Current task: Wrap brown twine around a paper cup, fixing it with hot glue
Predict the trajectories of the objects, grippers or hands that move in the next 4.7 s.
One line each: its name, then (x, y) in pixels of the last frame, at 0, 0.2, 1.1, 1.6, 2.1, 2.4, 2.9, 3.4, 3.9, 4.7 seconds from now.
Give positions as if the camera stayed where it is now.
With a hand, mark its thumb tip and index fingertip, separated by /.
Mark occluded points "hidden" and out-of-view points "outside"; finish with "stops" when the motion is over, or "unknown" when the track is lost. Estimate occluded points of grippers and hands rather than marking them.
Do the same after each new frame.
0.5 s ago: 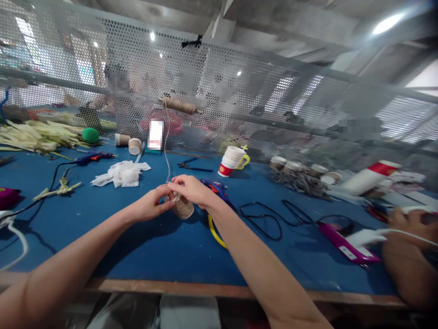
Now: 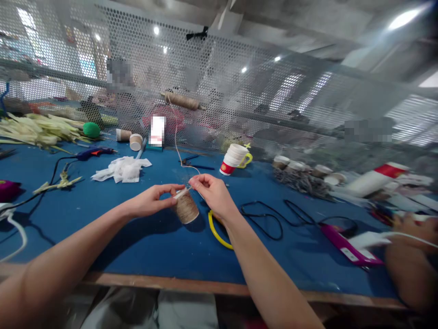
brown twine strand: (181, 164) (181, 164) (177, 168) (179, 165) (171, 168) (172, 166) (173, 166) (171, 167) (167, 167) (167, 169)
right hand: (190, 180)/(192, 183) (192, 181)/(192, 184) (190, 181)/(191, 190) (192, 181)/(193, 188) (183, 187)/(185, 192) (186, 185)/(186, 189) (186, 186)/(187, 187) (183, 189)/(185, 193) (185, 185)/(185, 187) unknown

